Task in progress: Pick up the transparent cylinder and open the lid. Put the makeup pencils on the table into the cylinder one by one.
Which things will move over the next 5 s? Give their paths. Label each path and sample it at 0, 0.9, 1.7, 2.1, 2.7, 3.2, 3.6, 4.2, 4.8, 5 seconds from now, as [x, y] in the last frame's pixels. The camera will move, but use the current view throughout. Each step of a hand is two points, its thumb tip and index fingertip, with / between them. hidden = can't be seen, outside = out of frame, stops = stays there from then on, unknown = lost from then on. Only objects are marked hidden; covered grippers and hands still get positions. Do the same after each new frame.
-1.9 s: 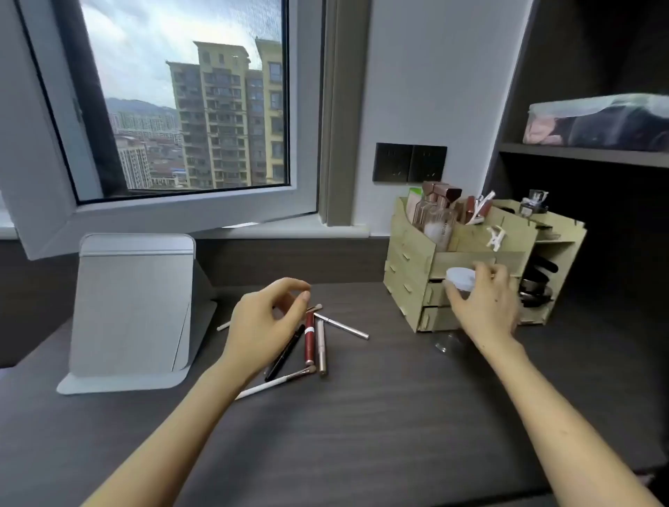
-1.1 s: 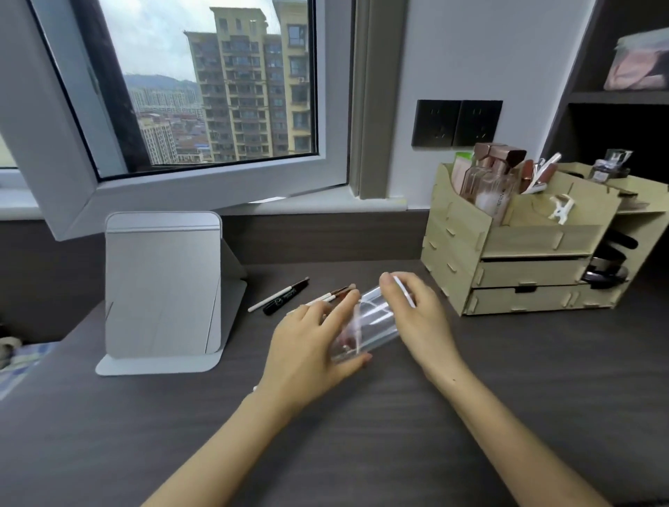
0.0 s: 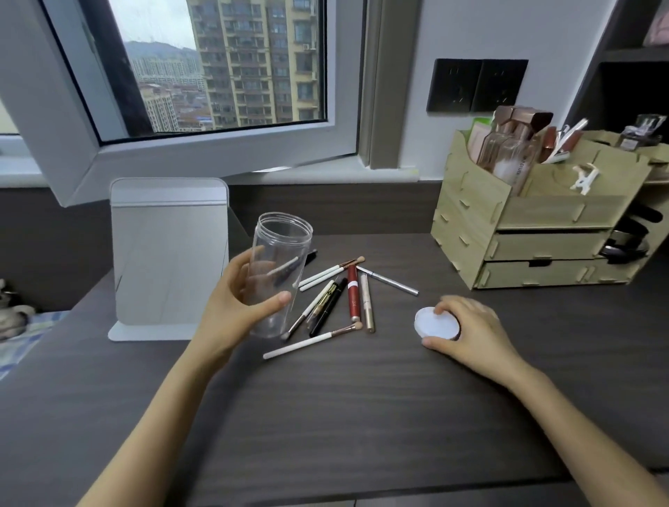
transparent cylinder jar: [276, 275] [281, 284] [278, 292] [274, 281] [285, 285] [289, 290] [291, 290] [248, 266] [275, 277] [283, 282]
white round lid: [436, 324] [424, 316] stops
white makeup brush with pink bristles: [313, 341] [357, 261] [276, 306] [276, 297] [283, 302] [286, 307] hidden hidden hidden hidden
white makeup brush with rose-gold ferrule: [330, 271] [330, 271] [330, 271] [330, 271] [333, 260] [354, 257] [288, 299] hidden hidden hidden
white makeup brush with pale bristles: [307, 310] [307, 310] [307, 310] [307, 310] [307, 310] [307, 310] [307, 310] [307, 310] [343, 235] [302, 283]
left hand: [292, 300]/[270, 251] [282, 307]/[264, 262] [288, 317]/[277, 265] [278, 310]/[263, 259] [285, 312]/[271, 262] [286, 314]/[273, 264] [288, 314]/[275, 264] [272, 294]/[233, 253] [277, 300]/[255, 254] [281, 302]/[261, 256]
right hand: [424, 340]/[434, 318] [405, 262]/[398, 265] [307, 294]/[312, 303] [363, 255]/[359, 243] [377, 249]/[380, 255] [423, 250]/[421, 254] [327, 279]/[334, 288] [291, 322]/[298, 335] [386, 214]/[391, 218] [325, 274]/[326, 277]

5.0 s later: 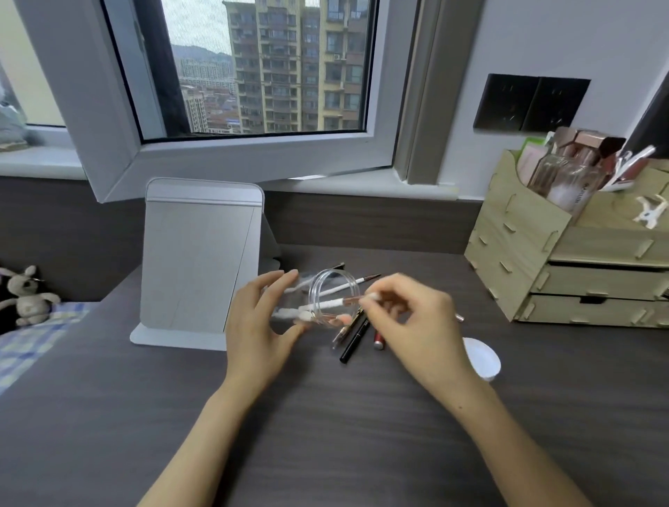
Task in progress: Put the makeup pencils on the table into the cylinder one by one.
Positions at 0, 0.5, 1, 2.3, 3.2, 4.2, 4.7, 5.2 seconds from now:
thin white makeup brush with fine tip: [350, 284] [350, 284] [338, 282] [332, 304] hidden hidden hidden hidden
white makeup brush with dark tip: [319, 276] [319, 276] [319, 276] [319, 276] hidden [360, 293] hidden hidden
pale pink makeup pencil: [412, 321] [412, 321] [412, 321] hidden hidden hidden [427, 311] [439, 313]
left hand: [311, 319]/[295, 270] [302, 318]/[285, 267] [310, 314]/[288, 266] [315, 324]/[309, 274] [314, 313]/[293, 264] [313, 332]/[306, 280] [310, 325]/[298, 274] [309, 325]/[299, 275]
right hand: [365, 296]/[367, 300] [398, 281]/[384, 268] [373, 267]/[366, 268] [349, 311]/[371, 316] [346, 263]/[342, 264] [402, 282]/[395, 280] [419, 306]/[427, 299] [466, 314]/[457, 310]

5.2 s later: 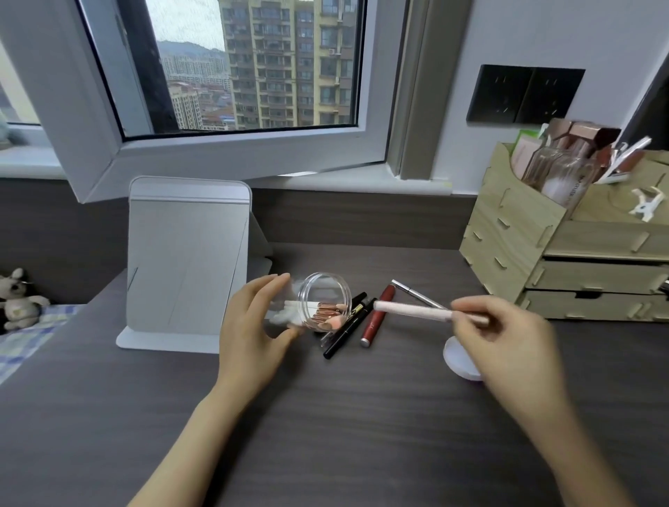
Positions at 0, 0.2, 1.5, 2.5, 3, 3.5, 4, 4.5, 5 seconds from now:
transparent cylinder jar: [308, 303] [311, 306] [306, 303] [305, 302] [307, 303] [312, 311] [294, 290] [298, 297] [314, 312]
pale pink makeup pencil: [430, 313] [401, 305] hidden hidden hidden hidden hidden hidden hidden
red makeup tube with silver band: [377, 316] [377, 316] [402, 298] [302, 309] [303, 311] [312, 319] [300, 299] [302, 304] [311, 319]
slim black makeup pencil: [348, 329] [348, 329] [348, 329] [366, 351] [391, 319] [336, 300] [307, 288] [312, 293] hidden
black and gold makeup pencil: [342, 324] [342, 324] [342, 324] [342, 324] [342, 324] [342, 324] [342, 324] [367, 330] [349, 303]
right hand: [458, 312]/[449, 309] [421, 307]/[444, 308] [412, 297]/[403, 295] [401, 341]/[378, 324] [450, 318]/[435, 320] [348, 309]/[373, 304] [379, 311]/[361, 298] [391, 332]/[385, 330] [376, 307]/[373, 302]

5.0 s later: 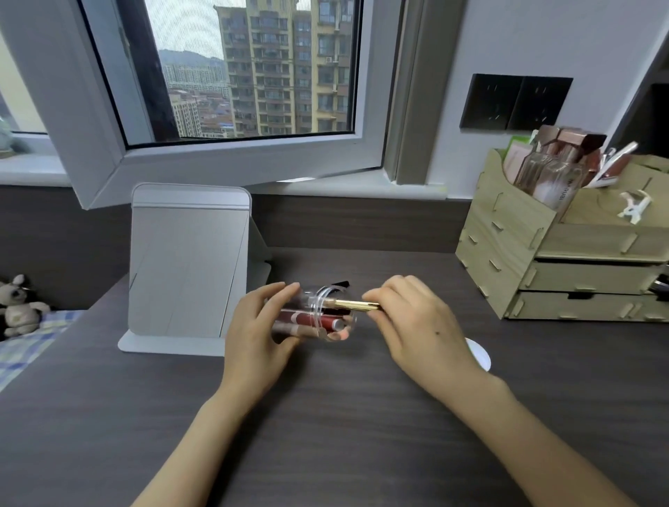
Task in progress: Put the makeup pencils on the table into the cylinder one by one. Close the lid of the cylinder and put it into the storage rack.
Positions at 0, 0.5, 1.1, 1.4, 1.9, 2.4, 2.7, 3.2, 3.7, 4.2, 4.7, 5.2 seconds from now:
transparent cylinder jar: [313, 314] [299, 301] [303, 301] [309, 307] [306, 310] [314, 311] [312, 310] [313, 315] [316, 311] [335, 316] [341, 311] [362, 305]
white round lid: [477, 355] [477, 355] [477, 355] [477, 355] [477, 355] [477, 355] [477, 355] [477, 355] [477, 355] [427, 348] [392, 306] [416, 295]
red makeup tube with silver band: [310, 321] [304, 308] [306, 309] [314, 315] [325, 318] [325, 320] [323, 319] [328, 325] [328, 317] hidden hidden hidden
black eyeliner with white lettering: [337, 287] [337, 287] [344, 262] [372, 284] [316, 305] hidden hidden hidden hidden hidden hidden hidden
slim silver makeup pencil: [425, 305] [425, 305] [425, 305] [425, 305] [425, 305] [415, 297] [424, 273] [347, 305] hidden hidden hidden hidden
left hand: [305, 335]/[295, 283] [298, 328]/[283, 277] [301, 327]/[285, 276] [305, 332]/[291, 281] [309, 335]/[296, 282] [310, 337]/[298, 283] [305, 337]/[295, 283] [311, 341]/[302, 285] [308, 338]/[297, 284] [327, 348]/[320, 290] [339, 345]/[334, 284] [366, 351]/[350, 278]
right hand: [373, 308]/[370, 303] [368, 262]/[354, 272] [367, 268]/[364, 269] [404, 281]/[413, 280] [347, 292]/[330, 300] [442, 301]/[438, 297] [455, 294]/[448, 296] [341, 306]/[362, 309] [424, 337]/[434, 305] [397, 365]/[404, 279] [362, 326]/[372, 250] [386, 251]/[378, 271]

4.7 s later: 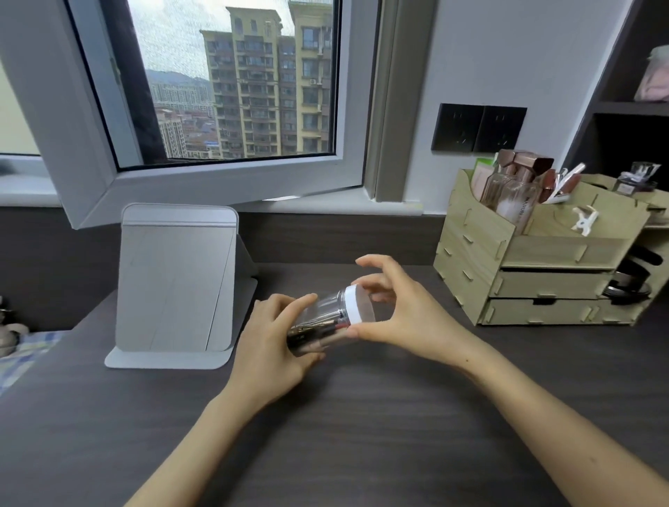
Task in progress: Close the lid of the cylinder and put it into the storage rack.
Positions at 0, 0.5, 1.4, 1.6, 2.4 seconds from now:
transparent cylinder jar: [324, 321] [342, 314] [357, 313] [361, 303] [612, 168]
white round lid: [359, 306] [375, 296] [392, 295] [393, 279] [666, 109]
left hand: [322, 353]/[317, 295] [347, 356]/[331, 289] [362, 353]/[345, 288] [370, 340]/[347, 280] [419, 218]/[416, 203]
right hand: [342, 332]/[350, 262] [361, 263]/[357, 282] [366, 293]/[369, 274] [369, 268]/[375, 266] [626, 117]/[664, 100]

